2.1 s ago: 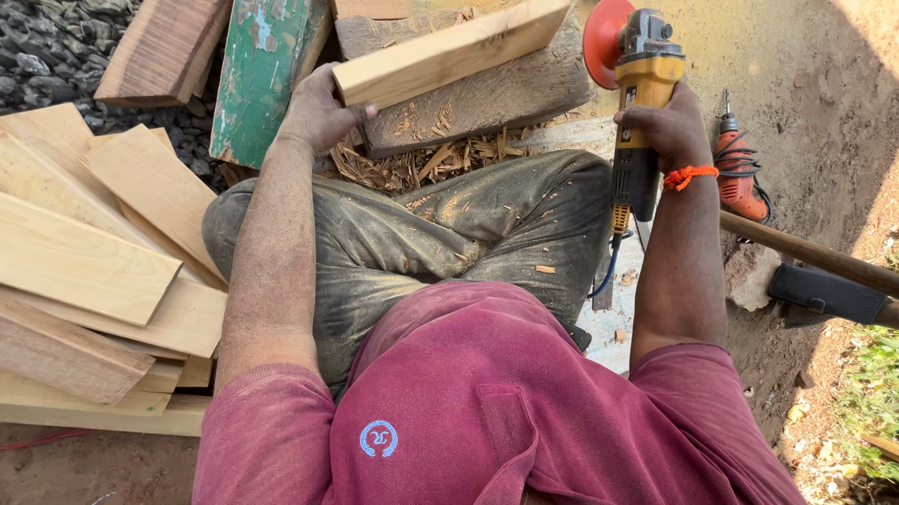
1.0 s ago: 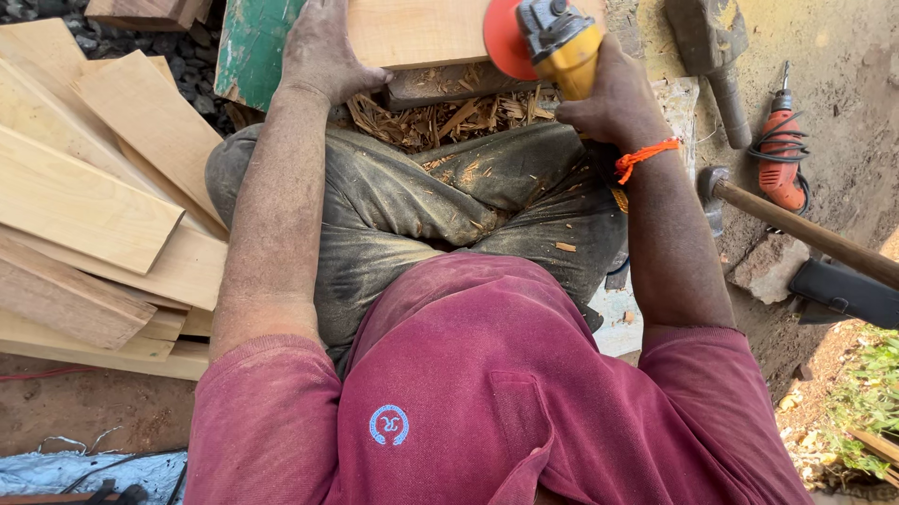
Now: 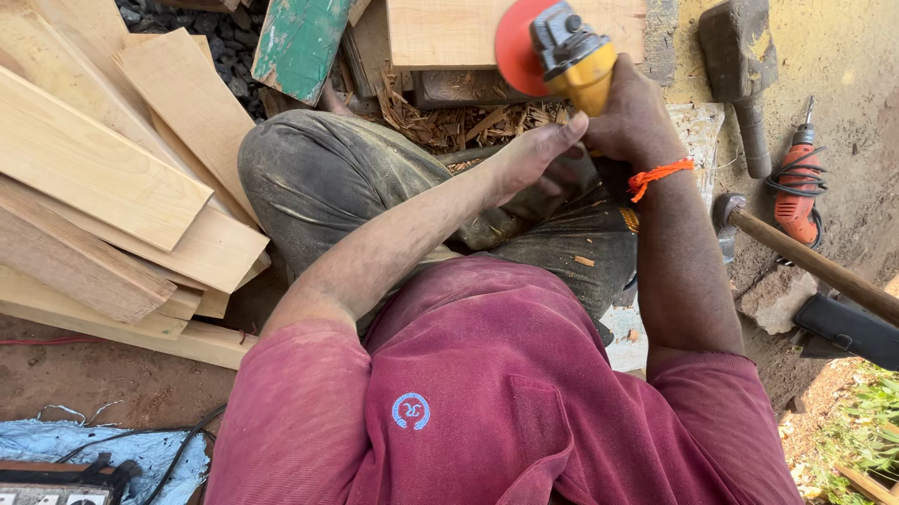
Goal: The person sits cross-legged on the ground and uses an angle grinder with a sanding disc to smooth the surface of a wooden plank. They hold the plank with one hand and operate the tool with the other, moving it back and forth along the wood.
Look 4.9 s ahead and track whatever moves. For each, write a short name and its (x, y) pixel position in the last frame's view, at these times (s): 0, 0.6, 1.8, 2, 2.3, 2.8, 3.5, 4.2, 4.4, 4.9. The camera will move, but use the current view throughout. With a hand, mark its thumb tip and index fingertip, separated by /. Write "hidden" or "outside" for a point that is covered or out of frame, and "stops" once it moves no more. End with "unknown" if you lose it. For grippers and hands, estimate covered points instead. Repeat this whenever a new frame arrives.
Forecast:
yellow angle grinder with red disc: (587, 81) (559, 95) (484, 83) (548, 82) (591, 94) (519, 56) (494, 40) (474, 23) (489, 43) (571, 54)
left hand: (580, 118)/(589, 143) (565, 110)/(577, 95) (491, 103)/(502, 74) (554, 99)/(551, 70) (597, 96)/(605, 88) (525, 75)/(533, 52) (502, 56)/(520, 33) (484, 42)/(496, 26) (499, 54)/(502, 32) (574, 64)/(583, 60)
right hand: (571, 119)/(608, 72) (545, 143)/(577, 80) (488, 123)/(512, 72) (527, 136)/(559, 67) (569, 130)/(597, 76) (509, 107)/(529, 43) (488, 89)/(502, 25) (477, 82)/(485, 3) (481, 91)/(496, 17) (550, 102)/(578, 42)

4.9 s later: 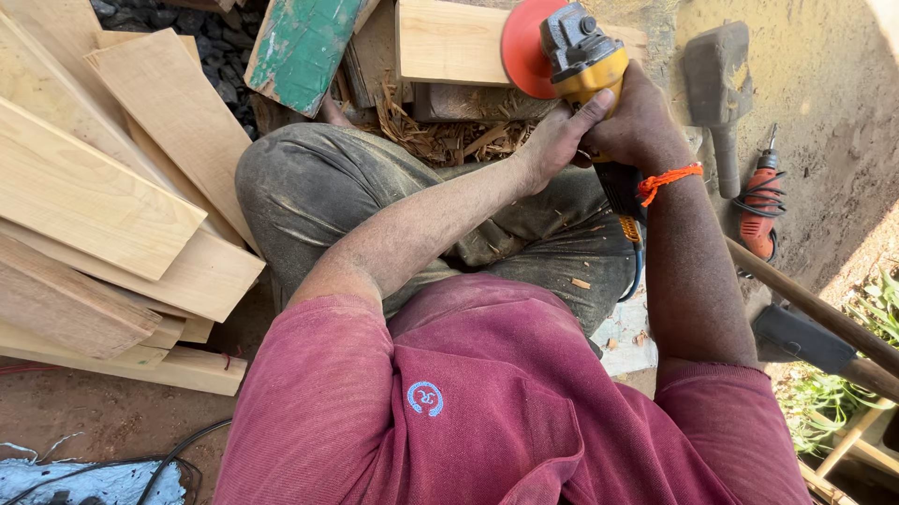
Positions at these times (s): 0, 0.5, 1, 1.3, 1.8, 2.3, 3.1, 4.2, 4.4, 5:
yellow angle grinder with red disc: (596, 84) (591, 83) (580, 88) (531, 64) (619, 98) (710, 122) (674, 106) (630, 90) (663, 75) (663, 59)
short pale wooden plank: (489, 45) (489, 45) (489, 45) (489, 45) (489, 45) (558, 40) (554, 41) (538, 40) (546, 39) (533, 36)
left hand: (603, 95)/(602, 89) (596, 97)/(594, 81) (586, 102)/(588, 87) (541, 87)/(544, 69) (624, 129)/(605, 144) outside outside/(416, 1) outside outside outside/(412, 4)
right hand: (573, 128)/(602, 73) (558, 124)/(588, 68) (555, 130)/(592, 74) (530, 108)/(550, 60) (588, 125)/(621, 73) (683, 143)/(711, 111) (653, 137)/(694, 108) (616, 130)/(654, 78) (639, 118)/(680, 80) (638, 100)/(675, 60)

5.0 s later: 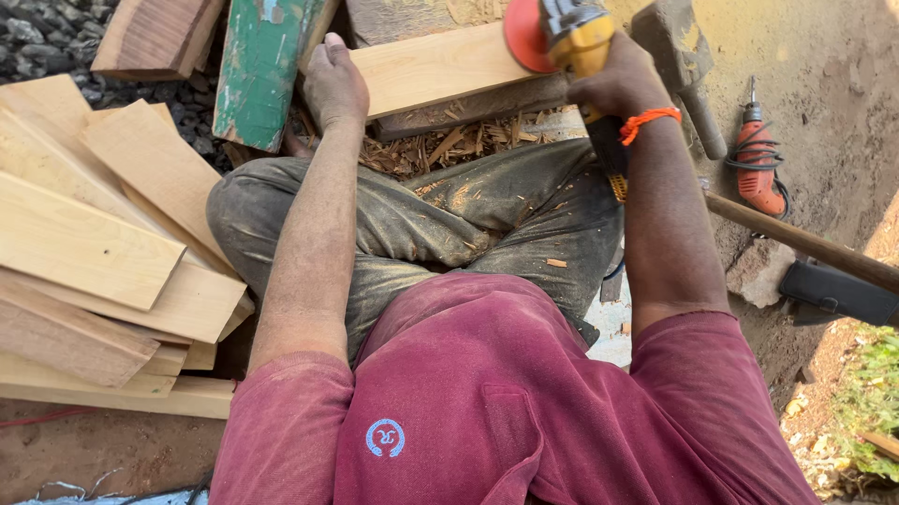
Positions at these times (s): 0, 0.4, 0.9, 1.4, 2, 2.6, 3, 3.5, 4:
yellow angle grinder with red disc: (586, 53) (537, 63) (515, 59) (526, 61) (600, 48) (616, 52) (623, 58) (618, 55) (602, 66)
short pale wooden plank: (449, 65) (435, 70) (409, 71) (427, 71) (470, 56) (493, 52) (504, 55) (496, 59) (490, 60)
right hand: (571, 97)/(601, 51) (539, 111)/(563, 53) (513, 109)/(537, 52) (526, 109)/(544, 57) (585, 91)/(610, 49) (595, 94)/(608, 61) (606, 99)/(643, 58) (599, 95)/(639, 52) (589, 110)/(622, 64)

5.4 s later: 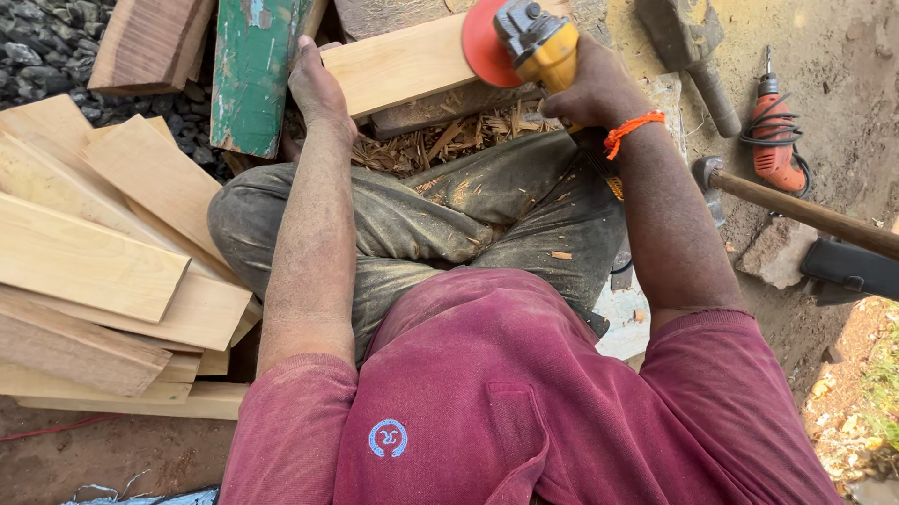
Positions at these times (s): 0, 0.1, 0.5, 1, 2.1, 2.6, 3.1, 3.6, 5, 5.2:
yellow angle grinder with red disc: (555, 62) (590, 63) (547, 88) (546, 50) (580, 36) (643, 52) (657, 97) (669, 116) (645, 142) (648, 142)
short pale wooden plank: (435, 60) (445, 55) (439, 63) (438, 56) (444, 55) (443, 41) (447, 54) (447, 54) hidden (473, 95)
left hand: (299, 41)/(336, 47) (301, 41)/(335, 47) (307, 42)/(337, 49) (306, 47)/(334, 49) (302, 49)/(332, 50) (277, 29)/(308, 37) (274, 278)/(214, 265) outside unknown
right hand: (550, 110)/(570, 52) (579, 108)/(609, 53) (553, 128)/(570, 69) (541, 96)/(563, 40) (570, 83)/(592, 26) (626, 66)/(628, 36) (660, 116)/(629, 85) (677, 139)/(640, 107) (661, 142)/(624, 116) (663, 144)/(626, 115)

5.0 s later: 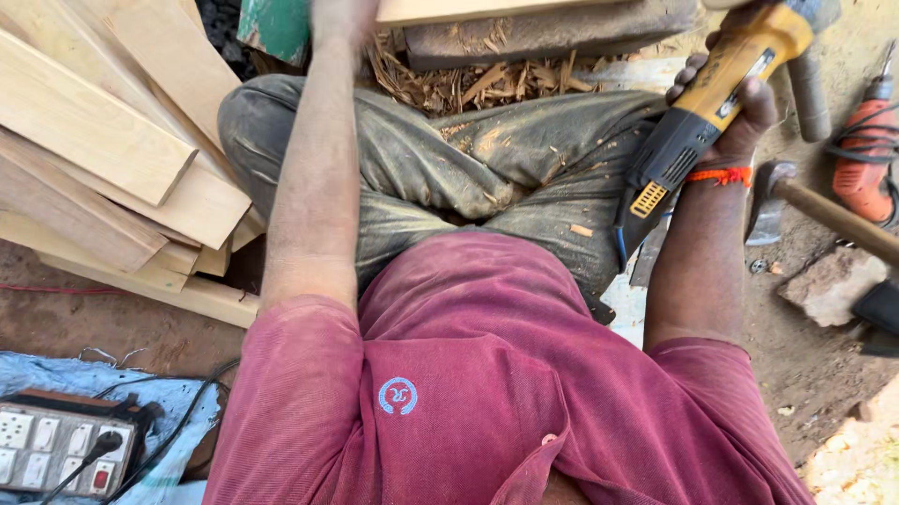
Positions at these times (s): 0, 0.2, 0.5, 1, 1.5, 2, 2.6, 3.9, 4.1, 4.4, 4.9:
yellow angle grinder with red disc: (733, 79) (736, 81) (734, 78) (695, 54) outside outside outside (660, 43) (553, 37) (508, 36) (568, 36)
right hand: (753, 80)/(717, 43) (754, 84)/(720, 43) (750, 85)/(718, 41) (660, 80)/(679, 31) (510, 29)/outside (517, 34)/outside (588, 45)/outside (624, 79)/(672, 9) (538, 86)/(571, 11) (503, 84)/(527, 14) (551, 84)/(588, 14)

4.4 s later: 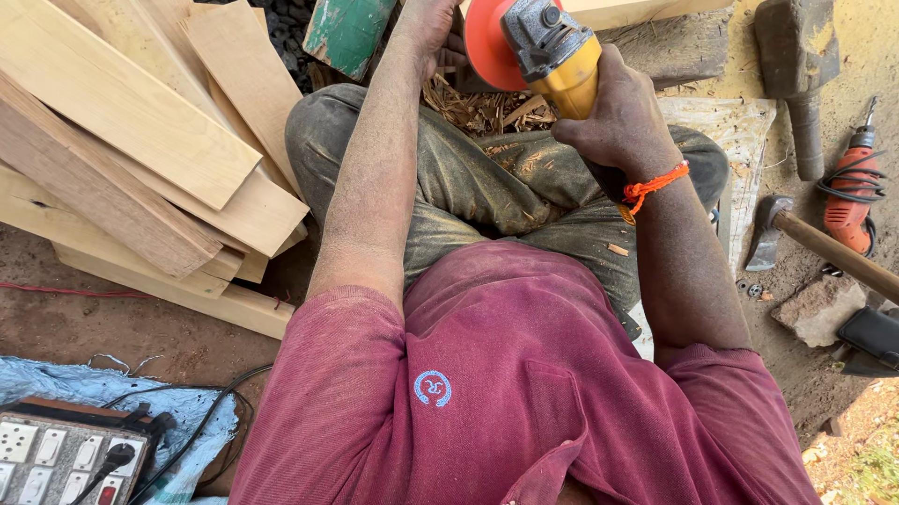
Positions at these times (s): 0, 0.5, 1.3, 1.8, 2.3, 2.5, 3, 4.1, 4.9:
yellow angle grinder with red disc: (570, 81) (622, 85) (711, 101) (746, 94) (623, 83) (681, 89) (778, 97) (603, 86) (778, 153)
short pale wooden plank: (607, 11) (511, 21) (577, 23) (572, 20) (518, 15) (571, 18) (581, 17) (619, 14) (581, 30)
left hand: outside/(465, 25) outside/(463, 11) outside/(458, 4) outside/(455, 2) outside outside outside outside/(459, 14) (484, 5)/outside
right hand: (560, 124)/(590, 63) (602, 127)/(641, 67) (678, 133)/(728, 84) (708, 120)/(749, 83) (609, 128)/(645, 74) (653, 129)/(698, 70) (737, 118)/(781, 92) (588, 129)/(621, 68) (783, 152)/(765, 123)

